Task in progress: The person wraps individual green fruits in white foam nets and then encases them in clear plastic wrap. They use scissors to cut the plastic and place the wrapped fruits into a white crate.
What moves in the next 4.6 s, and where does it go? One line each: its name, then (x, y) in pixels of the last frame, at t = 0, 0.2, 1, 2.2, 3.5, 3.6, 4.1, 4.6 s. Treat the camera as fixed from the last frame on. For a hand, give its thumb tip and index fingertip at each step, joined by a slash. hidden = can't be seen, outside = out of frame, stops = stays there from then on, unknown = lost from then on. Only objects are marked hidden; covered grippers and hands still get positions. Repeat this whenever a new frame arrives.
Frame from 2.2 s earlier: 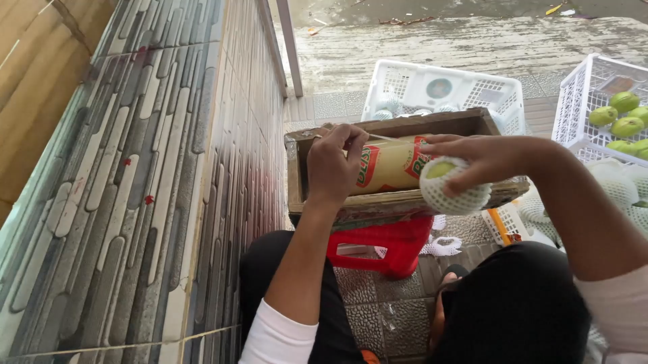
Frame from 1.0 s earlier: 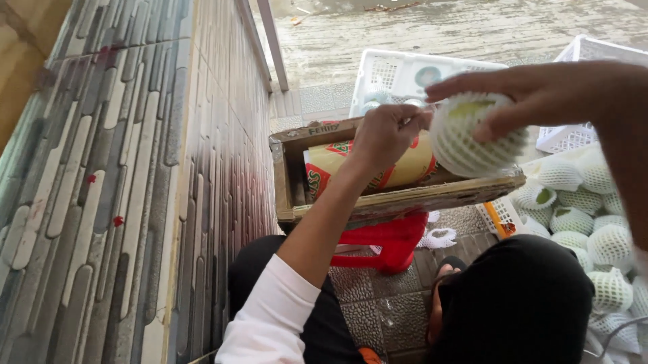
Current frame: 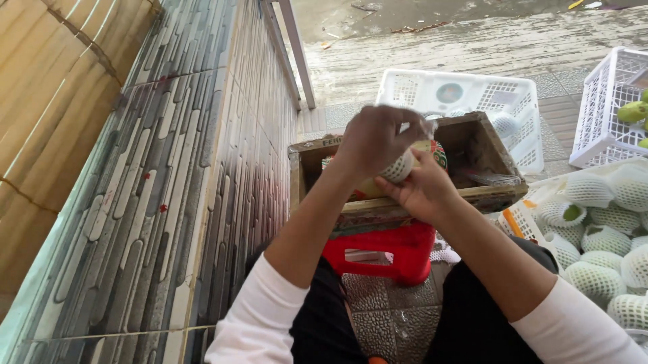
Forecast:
green fruit in white foam net: (397, 165) (383, 154) (387, 168) (391, 212) (406, 265) (406, 265) (387, 260) (399, 289)
metal scissors: hidden hidden hidden hidden (350, 206) (358, 206) (430, 199) (505, 167)
left hand: (424, 129)/(426, 135) (412, 183)/(406, 177) (351, 147)/(381, 185) (377, 202)/(383, 204) (384, 240)/(397, 242) (385, 239)/(398, 246) (364, 239)/(373, 240) (383, 260)/(393, 263)
right hand: (415, 144)/(390, 159) (434, 150)/(400, 159) (394, 176)/(404, 160) (399, 246)/(403, 183) (368, 212)/(377, 209) (374, 211)/(373, 206) (452, 198)/(457, 202) (514, 175)/(514, 170)

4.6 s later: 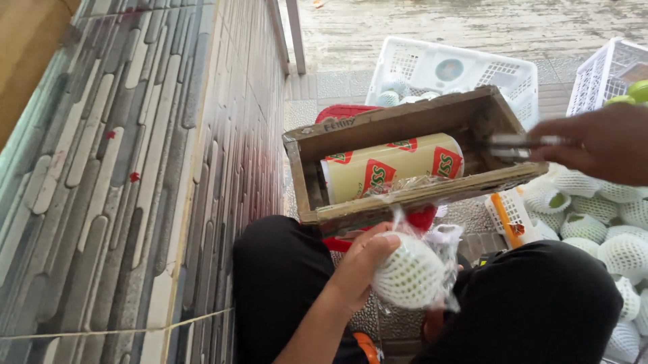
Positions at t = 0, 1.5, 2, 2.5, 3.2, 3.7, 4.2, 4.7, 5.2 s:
green fruit in white foam net: (408, 271) (452, 221) (441, 243) (439, 249) (445, 248) (450, 248) (447, 248) (449, 256) (462, 267)
left hand: (394, 241)/(401, 244) (445, 212)/(440, 208) (394, 193)/(390, 192) (405, 170)/(395, 176) (458, 221)/(448, 206) (426, 242)/(425, 241) (437, 221)/(431, 225) (421, 259)/(472, 204) (455, 241)/(458, 243)
right hand: (536, 156)/(532, 151) (448, 257)/(439, 190) (418, 284)/(461, 208) (415, 280)/(447, 218) (418, 279)/(446, 212) (423, 281)/(451, 215) (421, 281)/(448, 213) (426, 287)/(442, 220) (445, 299)/(449, 229)

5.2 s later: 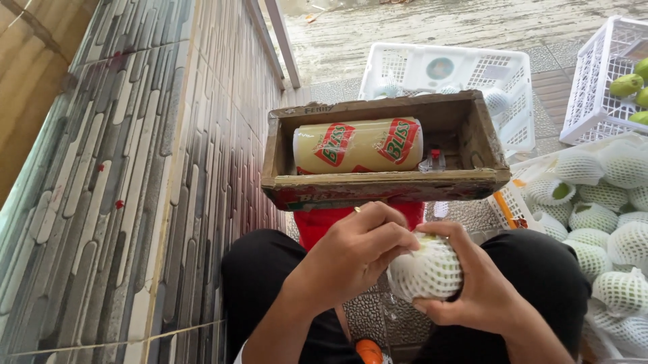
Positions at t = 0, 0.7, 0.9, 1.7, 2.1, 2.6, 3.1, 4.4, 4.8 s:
green fruit in white foam net: (425, 269) (424, 261) (412, 236) (411, 255) (418, 260) (398, 249) (406, 225) (441, 242) (437, 240)
left hand: (408, 244)/(412, 246) (414, 246)/(409, 226) (372, 205)/(379, 194) (388, 217)/(401, 220) (377, 228)/(399, 225) (380, 232)/(393, 221) (379, 210)/(373, 209) (424, 269)/(419, 207) (420, 265)/(416, 208)
right hand: (417, 302)/(419, 232) (431, 281)/(415, 231) (402, 279)/(465, 230) (454, 224)/(404, 231) (458, 219)/(411, 216) (432, 267)/(404, 212) (412, 241)/(422, 199) (511, 301)/(516, 315) (505, 290)/(493, 291)

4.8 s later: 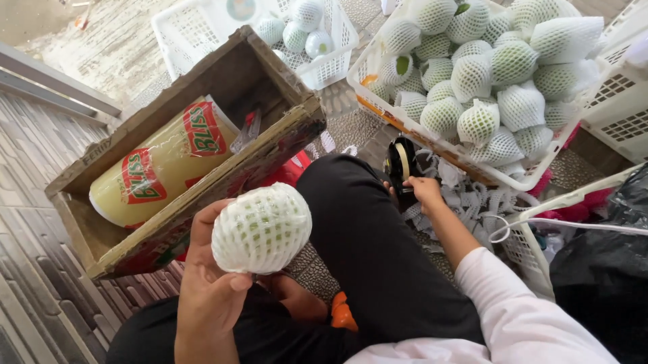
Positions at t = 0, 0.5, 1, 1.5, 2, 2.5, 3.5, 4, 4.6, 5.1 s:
green fruit in white foam net: (262, 230) (269, 224) (291, 214) (268, 217) (270, 215) (272, 214) (242, 252) (228, 267) (234, 255) (236, 256)
left hand: (246, 277)/(230, 207) (255, 271)/(235, 206) (297, 239)/(256, 192) (274, 243)/(247, 187) (252, 241)/(250, 192) (258, 233)/(255, 186) (204, 283)/(194, 268) (184, 299)/(176, 279) (186, 277)/(184, 276) (149, 279)/(156, 264)
right hand: (410, 177)/(403, 185) (410, 197)/(408, 208) (389, 194)/(391, 193) (284, 242)/(309, 240) (290, 219)/(326, 225) (302, 219)/(335, 233) (267, 289)/(238, 195) (254, 294)/(224, 223) (253, 278)/(222, 221) (265, 273)/(234, 210)

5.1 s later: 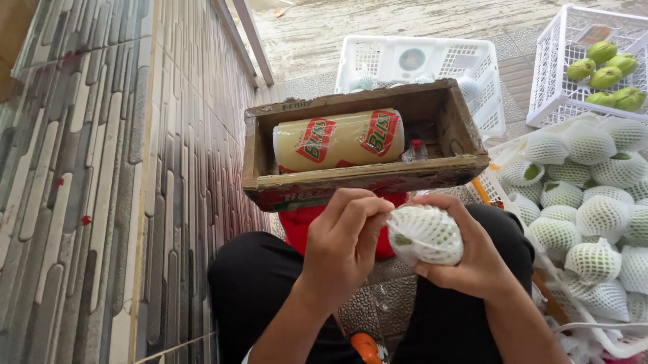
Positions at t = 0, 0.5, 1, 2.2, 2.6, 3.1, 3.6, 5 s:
green fruit in white foam net: (425, 237) (428, 240) (425, 250) (396, 233) (407, 240) (397, 257) (402, 220) (426, 233)
left hand: (384, 213)/(387, 206) (407, 243)/(403, 243) (403, 246)/(418, 229) (368, 210)/(374, 204) (378, 222)/(385, 215) (375, 227)/(381, 219) (388, 228)/(378, 223) (425, 262)/(416, 203)
right hand: (414, 266)/(416, 203) (412, 271)/(414, 210) (414, 281)/(406, 221) (434, 259)/(434, 222) (396, 250)/(416, 208) (431, 226)/(406, 221) (400, 262)/(432, 199) (477, 271)/(474, 270)

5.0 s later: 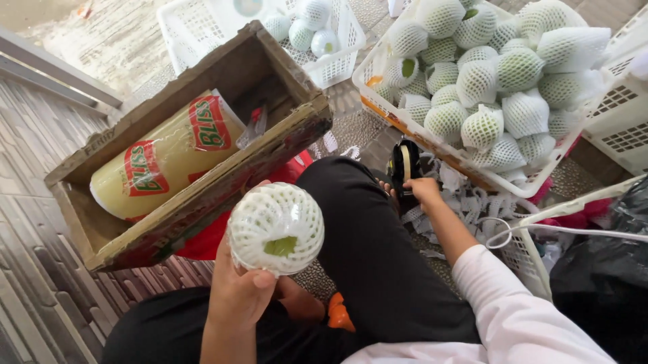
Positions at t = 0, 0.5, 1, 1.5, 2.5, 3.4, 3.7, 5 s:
green fruit in white foam net: (275, 229) (289, 223) (284, 222) (247, 243) (251, 235) (256, 226) (258, 237) (292, 31)
left hand: (267, 276)/(265, 192) (282, 270)/(273, 188) (304, 247)/(265, 175) (292, 233)/(257, 176) (274, 251)/(254, 173) (264, 222)/(253, 183) (249, 229)/(263, 184) (303, 221)/(306, 193)
right hand: (405, 184)/(403, 184) (415, 196)/(412, 210) (407, 198)/(414, 215) (298, 262)/(324, 258) (301, 211)/(317, 226) (310, 210)/(344, 202) (305, 261)/(284, 180) (447, 90)/(487, 56)

